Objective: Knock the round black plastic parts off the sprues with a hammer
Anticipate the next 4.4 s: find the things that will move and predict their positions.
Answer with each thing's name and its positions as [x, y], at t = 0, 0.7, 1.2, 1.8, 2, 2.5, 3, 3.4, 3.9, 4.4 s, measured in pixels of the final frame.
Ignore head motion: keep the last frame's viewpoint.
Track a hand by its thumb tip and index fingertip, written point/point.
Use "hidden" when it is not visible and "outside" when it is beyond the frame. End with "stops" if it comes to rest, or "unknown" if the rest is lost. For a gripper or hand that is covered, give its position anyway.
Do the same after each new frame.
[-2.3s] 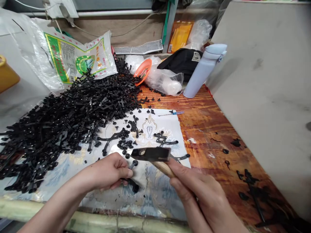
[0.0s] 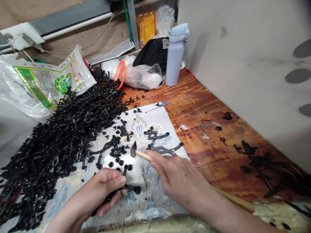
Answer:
hammer with wooden handle: [145, 156] [145, 158] [144, 158] [142, 165] [140, 171] [142, 168] [147, 163] [132, 172] [108, 186] [135, 168]
black plastic scissor-link piece: [122, 186] [124, 184] [125, 186] [126, 188] [125, 190] [125, 189] [105, 177] [103, 189] [96, 232] [100, 212]
left hand: [128, 176]/[124, 194] [129, 172]/[127, 192] [134, 176]/[126, 194] [132, 178]/[122, 195] [129, 180]/[121, 194] [130, 179]/[121, 194] [98, 159]/[97, 157] [86, 207]/[88, 193] unknown
right hand: [157, 162]/[146, 154] [156, 164]/[147, 159] [156, 164]/[148, 159] [162, 174]/[140, 156] [160, 176]/[140, 161] [158, 177]/[141, 159] [133, 191]/[136, 173] [115, 205]/[130, 187] outside/[108, 217] [134, 185]/[136, 179]

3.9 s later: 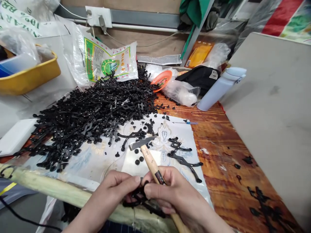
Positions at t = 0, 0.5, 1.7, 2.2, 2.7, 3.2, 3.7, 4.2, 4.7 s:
hammer with wooden handle: [152, 165] [163, 159] [174, 166] [154, 164] [158, 162] [154, 155] [169, 157] [171, 168] [175, 167]
black plastic scissor-link piece: [140, 194] [128, 182] [133, 181] [132, 182] [130, 184] [138, 191] [143, 185] [128, 167] [132, 165]
right hand: [142, 191]/[145, 188] [164, 175]/[160, 172] [175, 186]/[165, 162] [170, 183]/[155, 158] [167, 184]/[153, 160] [149, 172]/[149, 173] [150, 176]/[151, 175] [174, 182]/[167, 181] [174, 180]/[169, 185]

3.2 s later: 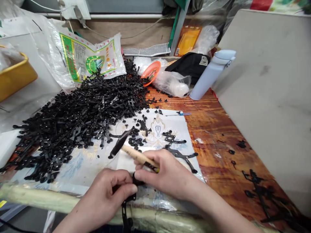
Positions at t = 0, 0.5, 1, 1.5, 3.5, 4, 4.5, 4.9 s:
hammer with wooden handle: [138, 157] [153, 158] [162, 167] [163, 165] [194, 134] [216, 160] stops
black plastic scissor-link piece: [130, 193] [134, 187] [120, 169] [124, 166] outside hidden hidden hidden
black plastic scissor-link piece: [180, 155] [180, 155] [180, 155] [180, 155] [180, 155] [176, 154] [146, 168] [140, 180]
left hand: [135, 183]/[124, 197] [143, 189]/[141, 185] [130, 157]/[127, 167] [134, 156]/[132, 162] outside unknown
right hand: [140, 172]/[141, 172] [141, 177]/[143, 175] [169, 177]/[163, 176] [169, 176]/[164, 180] [194, 140]/[195, 133] [184, 158]/[180, 157] [143, 175]/[145, 180] [136, 186]/[143, 188]

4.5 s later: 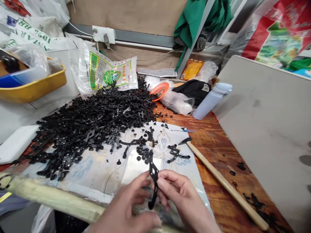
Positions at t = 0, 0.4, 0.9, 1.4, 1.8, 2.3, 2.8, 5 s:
hammer with wooden handle: [221, 179] [221, 179] [221, 179] [221, 179] [199, 154] [201, 154] [192, 171] [169, 178]
black plastic scissor-link piece: [154, 176] [148, 187] [133, 186] [129, 187] [135, 187] [138, 190] [139, 192] hidden
small round black plastic cap: hidden hidden [147, 154] [145, 172] [142, 169] stops
left hand: [152, 216]/[149, 186] [153, 197]/[151, 192] [135, 175]/[128, 192] [131, 173]/[128, 189] [138, 173]/[134, 187] [144, 175]/[140, 189] [147, 176]/[141, 191] unknown
right hand: [157, 179]/[154, 187] [148, 190]/[152, 194] [151, 152]/[151, 157] [149, 170]/[144, 171] [192, 157]/[194, 149] [201, 159]/[196, 158] [193, 178]/[183, 165] [174, 185]/[165, 177]

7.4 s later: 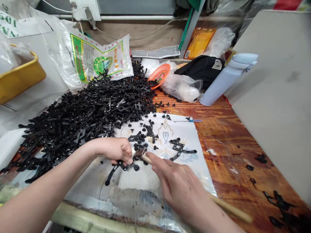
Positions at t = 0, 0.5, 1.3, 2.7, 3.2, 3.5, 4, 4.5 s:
hammer with wooden handle: [147, 159] [153, 153] [163, 156] [149, 161] [160, 154] [172, 151] [159, 165] [160, 165]
black plastic scissor-link piece: [120, 162] [122, 159] [123, 160] [120, 161] [120, 158] [115, 166] [125, 169] [128, 170]
small round black plastic cap: [136, 168] [136, 168] [136, 168] [136, 168] [136, 168] [130, 175] [138, 175] [139, 175]
left hand: [133, 164]/[125, 166] [134, 163]/[127, 162] [135, 161]/[127, 163] [131, 163]/[125, 164] [131, 162]/[124, 162] [128, 169]/[120, 169] [136, 170]/[128, 171] [139, 170]/[131, 172]
right hand: [162, 166]/[149, 151] [164, 161]/[150, 147] [171, 163]/[157, 151] [163, 169]/[149, 154] [167, 164]/[153, 150] [178, 158]/[167, 145] [166, 172]/[157, 165] [167, 173]/[157, 167]

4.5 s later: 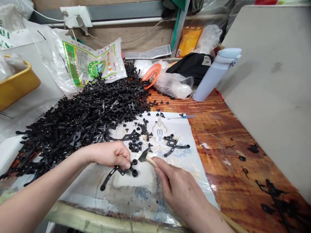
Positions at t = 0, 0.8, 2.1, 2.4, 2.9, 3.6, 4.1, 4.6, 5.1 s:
right hand: [158, 169]/[150, 164] [160, 168]/[150, 162] [160, 170]/[150, 162] [159, 169]/[149, 159] [160, 169]/[150, 159] [160, 170]/[151, 160] [161, 172]/[147, 157] [161, 172]/[147, 154] [157, 169]/[146, 156]

